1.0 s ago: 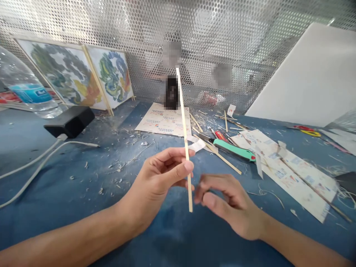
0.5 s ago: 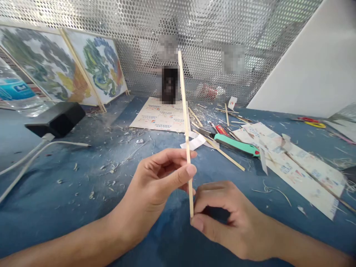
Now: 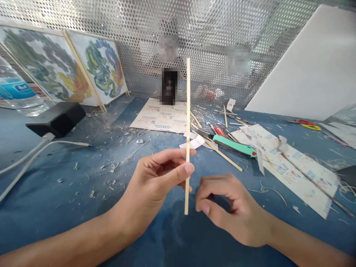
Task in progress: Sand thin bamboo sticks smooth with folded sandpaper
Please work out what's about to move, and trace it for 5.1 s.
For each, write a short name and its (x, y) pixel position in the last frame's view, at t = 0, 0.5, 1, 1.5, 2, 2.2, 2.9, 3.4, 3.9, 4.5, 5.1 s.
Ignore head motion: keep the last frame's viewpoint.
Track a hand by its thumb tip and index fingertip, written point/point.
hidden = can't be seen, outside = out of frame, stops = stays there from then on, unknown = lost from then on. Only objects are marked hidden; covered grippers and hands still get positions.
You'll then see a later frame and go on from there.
long thin bamboo stick: (188, 136) (191, 136) (185, 134) (187, 136) (171, 136) (171, 137) (190, 145) (127, 117) (194, 221) (188, 202) (189, 197)
folded white sandpaper: (196, 142) (196, 142) (196, 142) (196, 142) (187, 146) (188, 147) (228, 150) (219, 155) (246, 150) (257, 136) (240, 143)
left hand: (197, 165)/(197, 157) (198, 164)/(198, 158) (193, 159)/(192, 152) (198, 162)/(196, 153) (177, 145)/(181, 146) (177, 146)/(179, 153) (200, 166)/(199, 165) (188, 154)/(184, 156) (201, 176)/(207, 191) (204, 182)/(215, 194) (202, 180)/(210, 153)
right hand: (199, 209)/(202, 219) (197, 208)/(201, 219) (189, 207)/(188, 207) (189, 205)/(188, 216) (199, 148)/(197, 146) (189, 148)/(183, 140) (218, 141)/(215, 150) (199, 162)/(199, 161) (220, 161)/(220, 160) (235, 139)/(232, 141) (231, 132)/(226, 158)

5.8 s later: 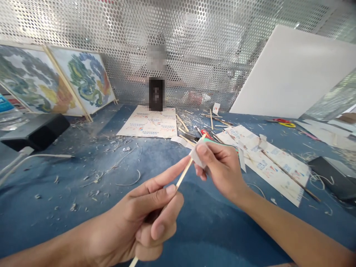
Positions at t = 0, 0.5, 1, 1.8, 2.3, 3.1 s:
long thin bamboo stick: (170, 199) (172, 203) (164, 203) (169, 206) (162, 204) (168, 205)
folded white sandpaper: (199, 156) (205, 147) (199, 153) (199, 159) (189, 170) (195, 163)
right hand: (195, 149)/(197, 173) (200, 146)/(203, 172) (199, 144)/(200, 169) (197, 151)/(196, 175) (186, 162)/(184, 181) (195, 153)/(200, 180)

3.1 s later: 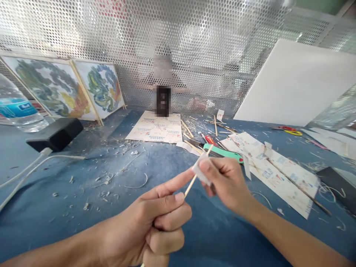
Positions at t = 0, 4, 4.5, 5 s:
long thin bamboo stick: (178, 206) hidden (188, 193) (186, 194)
folded white sandpaper: (202, 168) (215, 154) (215, 155) (198, 175)
right hand: (202, 159)/(207, 185) (213, 137)/(205, 157) (210, 148)/(215, 174) (196, 165)/(209, 191)

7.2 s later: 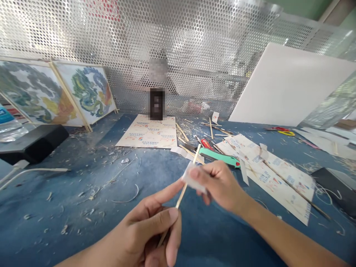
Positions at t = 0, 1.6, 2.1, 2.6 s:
long thin bamboo stick: (174, 214) hidden hidden (177, 206)
folded white sandpaper: (194, 177) (203, 164) (217, 144) (188, 183)
right hand: (190, 171)/(200, 198) (202, 152)/(199, 177) (211, 141)/(215, 158) (184, 177)/(200, 203)

